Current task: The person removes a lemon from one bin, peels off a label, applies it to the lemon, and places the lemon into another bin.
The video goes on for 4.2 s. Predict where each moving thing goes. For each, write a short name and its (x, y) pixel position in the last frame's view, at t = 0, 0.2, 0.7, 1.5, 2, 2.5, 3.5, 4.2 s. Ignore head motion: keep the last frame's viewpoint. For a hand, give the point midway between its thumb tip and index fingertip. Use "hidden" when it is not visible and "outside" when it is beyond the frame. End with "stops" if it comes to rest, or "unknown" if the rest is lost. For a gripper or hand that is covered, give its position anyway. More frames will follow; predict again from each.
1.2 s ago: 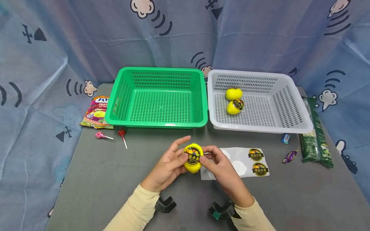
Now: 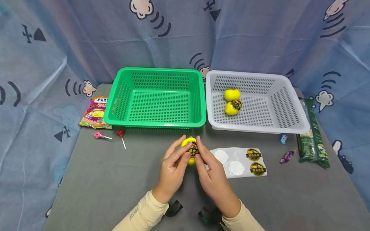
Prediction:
yellow lemon with a black and gold label: (190, 150) (189, 149) (187, 149) (189, 149) (190, 148) (189, 149) (218, 113) (227, 105)
left hand: (197, 149) (197, 148) (195, 149) (199, 151) (195, 148) (196, 148) (227, 107) (246, 90)
right hand: (202, 147) (201, 147) (200, 147) (202, 143) (203, 141) (202, 144) (250, 125) (249, 125)

